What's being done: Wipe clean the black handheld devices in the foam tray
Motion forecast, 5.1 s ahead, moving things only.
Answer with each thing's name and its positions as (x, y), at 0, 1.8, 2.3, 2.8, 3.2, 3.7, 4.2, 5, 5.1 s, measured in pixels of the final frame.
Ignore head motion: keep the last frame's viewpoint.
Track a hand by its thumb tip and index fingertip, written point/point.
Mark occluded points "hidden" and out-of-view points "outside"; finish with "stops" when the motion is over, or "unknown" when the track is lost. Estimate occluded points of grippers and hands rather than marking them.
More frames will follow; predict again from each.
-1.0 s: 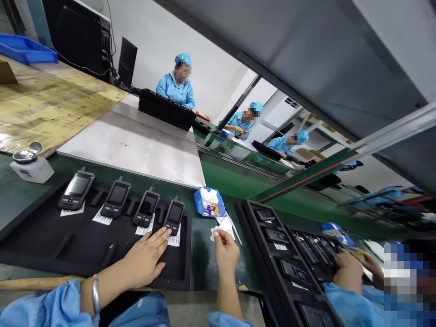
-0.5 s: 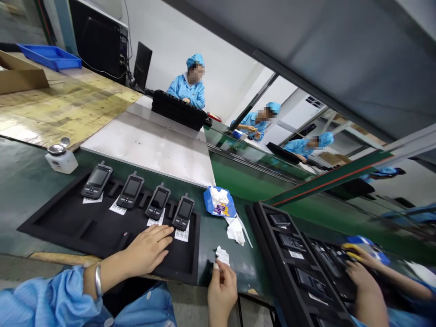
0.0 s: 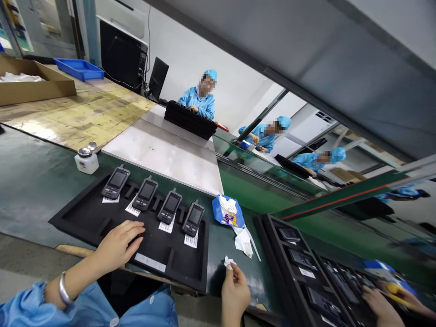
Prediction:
crumpled white wipe: (229, 263) (242, 269) (244, 269) (243, 274) stops
right hand: (230, 267)/(231, 266) (246, 276)/(254, 266) (254, 279)/(262, 268) (200, 252)/(204, 249) (206, 248)/(205, 247) (205, 246)/(205, 245) (214, 246)/(213, 244) (200, 229)/(204, 218) (200, 230)/(203, 219)

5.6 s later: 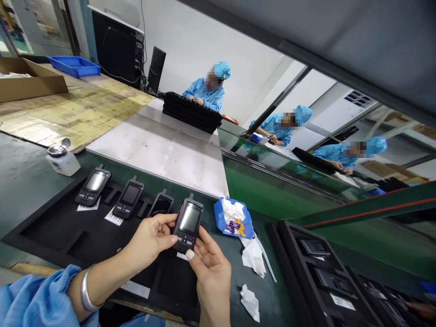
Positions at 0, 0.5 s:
black handheld device: (188, 224) (173, 225)
left hand: (180, 239)/(179, 217) (156, 247)/(160, 217)
right hand: (190, 249)/(198, 227) (170, 258)/(184, 227)

